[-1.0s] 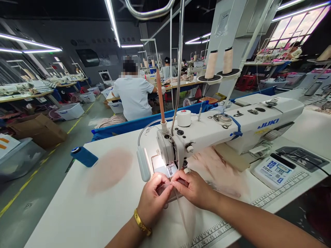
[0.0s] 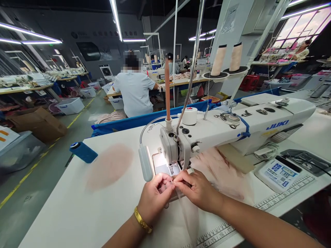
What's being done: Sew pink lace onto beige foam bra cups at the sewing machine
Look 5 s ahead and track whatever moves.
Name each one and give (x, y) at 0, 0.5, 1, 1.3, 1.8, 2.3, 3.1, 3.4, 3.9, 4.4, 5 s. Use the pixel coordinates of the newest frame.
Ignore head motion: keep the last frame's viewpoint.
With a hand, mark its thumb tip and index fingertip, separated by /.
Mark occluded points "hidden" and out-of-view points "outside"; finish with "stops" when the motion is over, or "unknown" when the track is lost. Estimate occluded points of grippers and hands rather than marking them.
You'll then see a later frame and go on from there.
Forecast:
sheer pink lace piece: (181, 209) (181, 207) (181, 206) (181, 208) (182, 210) (182, 209) (182, 208) (182, 211) (188, 240) (185, 208) (183, 201)
left hand: (176, 186)/(171, 186) (173, 183)/(170, 188) (175, 183)/(171, 189) (176, 185)/(171, 188) (176, 187)/(170, 186) (176, 186)/(168, 189) (175, 185)/(166, 189) (175, 188)/(166, 189) (187, 206)/(179, 213) (169, 186)/(171, 187) (172, 185)/(178, 184)
right hand: (177, 181)/(178, 188) (176, 181)/(176, 184) (176, 182)/(178, 187) (176, 182)/(177, 188) (177, 184)/(177, 189) (177, 184)/(178, 190) (177, 183)/(178, 187) (175, 187)/(174, 186) (183, 205)/(187, 208) (179, 178)/(178, 183) (182, 177)/(176, 179)

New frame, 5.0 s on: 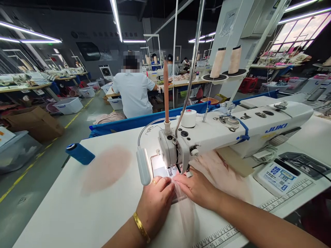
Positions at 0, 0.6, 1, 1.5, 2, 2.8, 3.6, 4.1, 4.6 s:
sheer pink lace piece: (182, 205) (182, 203) (180, 201) (174, 187) (173, 178) (173, 180) (173, 179) (173, 181) (174, 182)
left hand: (170, 188)/(176, 187) (171, 188)/(175, 182) (180, 227)/(176, 191) (166, 195)/(170, 189) (167, 185)/(165, 191) (172, 181)/(168, 194) (168, 181)/(169, 190) (169, 188)/(164, 194) (172, 187)/(170, 190)
right hand: (181, 180)/(174, 182) (182, 176)/(177, 180) (184, 208)/(176, 191) (181, 185)/(179, 190) (183, 175)/(184, 184) (183, 176)/(181, 184) (183, 174)/(183, 182) (182, 178)/(182, 184) (181, 178)/(177, 183)

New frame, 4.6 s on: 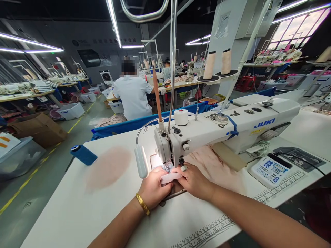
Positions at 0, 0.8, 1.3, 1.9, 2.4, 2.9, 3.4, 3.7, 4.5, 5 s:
sheer pink lace piece: (171, 178) (171, 174) (171, 174) (171, 174) (174, 190) (173, 188) (173, 185) (170, 179) (173, 189) (172, 182)
left hand: (169, 182)/(167, 185) (165, 179)/(167, 182) (169, 180)/(165, 186) (172, 180)/(164, 188) (168, 192)/(173, 198) (164, 195)/(174, 202) (162, 186)/(167, 195) (162, 178)/(168, 181) (161, 193)/(171, 198) (162, 184)/(170, 187)
right hand: (178, 174)/(173, 179) (177, 169)/(176, 175) (177, 171)/(174, 175) (178, 171)/(177, 178) (185, 190)/(184, 194) (186, 194)/(188, 197) (183, 184)/(183, 189) (176, 175)/(173, 180) (184, 191)/(184, 193) (183, 183)/(179, 185)

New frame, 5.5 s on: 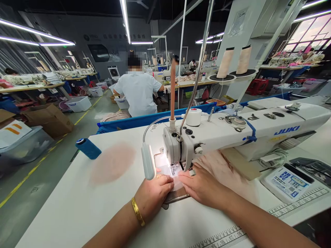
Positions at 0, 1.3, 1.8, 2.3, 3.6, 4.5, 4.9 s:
sheer pink lace piece: (177, 183) (177, 185) (178, 189) (180, 190) (174, 175) (178, 189) (178, 190)
left hand: (168, 184)/(175, 188) (169, 187)/(166, 190) (170, 190)/(176, 190) (172, 192)/(178, 189) (177, 175)/(171, 180) (169, 190)/(176, 193) (169, 194)/(178, 198)
right hand: (187, 183)/(185, 186) (188, 180)/(186, 186) (191, 183)/(186, 187) (190, 181)/(188, 185) (181, 176)/(181, 183) (181, 194)/(190, 199) (181, 197)/(191, 196)

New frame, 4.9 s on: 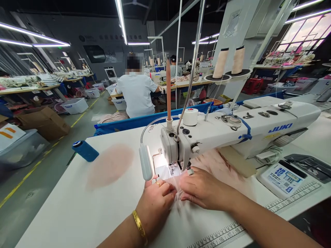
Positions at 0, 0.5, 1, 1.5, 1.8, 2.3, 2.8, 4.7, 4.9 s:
sheer pink lace piece: (177, 190) (176, 186) (172, 178) (173, 178) (174, 178) (175, 185) (176, 181) (157, 224) (160, 219)
left hand: (168, 194)/(177, 198) (168, 184)/(174, 185) (167, 179)/(171, 183) (170, 179)/(171, 181) (168, 181)/(173, 186) (171, 194)/(178, 201) (167, 184)/(174, 187) (153, 198)/(148, 199) (160, 190)/(158, 191)
right hand: (180, 197)/(190, 196) (180, 191)/(184, 183) (182, 178)/(177, 181) (180, 177)/(180, 184) (183, 178)/(180, 184) (189, 188)/(189, 194) (189, 182)/(179, 182) (173, 201)/(168, 209) (179, 198)/(173, 205)

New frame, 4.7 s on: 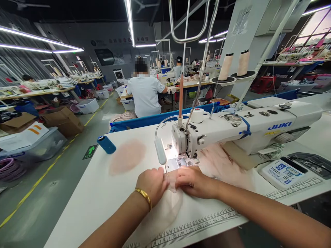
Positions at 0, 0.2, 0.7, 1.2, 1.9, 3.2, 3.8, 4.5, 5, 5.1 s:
sheer pink lace piece: (168, 200) (171, 196) (175, 187) (177, 185) (181, 185) (183, 187) (182, 176) (181, 175) (180, 167) (179, 167)
left hand: (164, 181)/(161, 182) (170, 175)/(169, 176) (173, 169)/(172, 169) (179, 171)/(179, 174) (179, 172)/(176, 181) (177, 171)/(181, 176) (177, 168)/(181, 172) (187, 191)/(180, 177) (175, 171)/(179, 168) (175, 169)/(179, 171)
right hand: (181, 184)/(177, 190) (186, 182)/(181, 186) (181, 179)/(179, 170) (180, 176)/(179, 170) (182, 171)/(183, 172) (184, 168)/(183, 170) (188, 167)/(186, 172) (192, 174)/(188, 179) (186, 164)/(183, 169) (186, 163)/(182, 168)

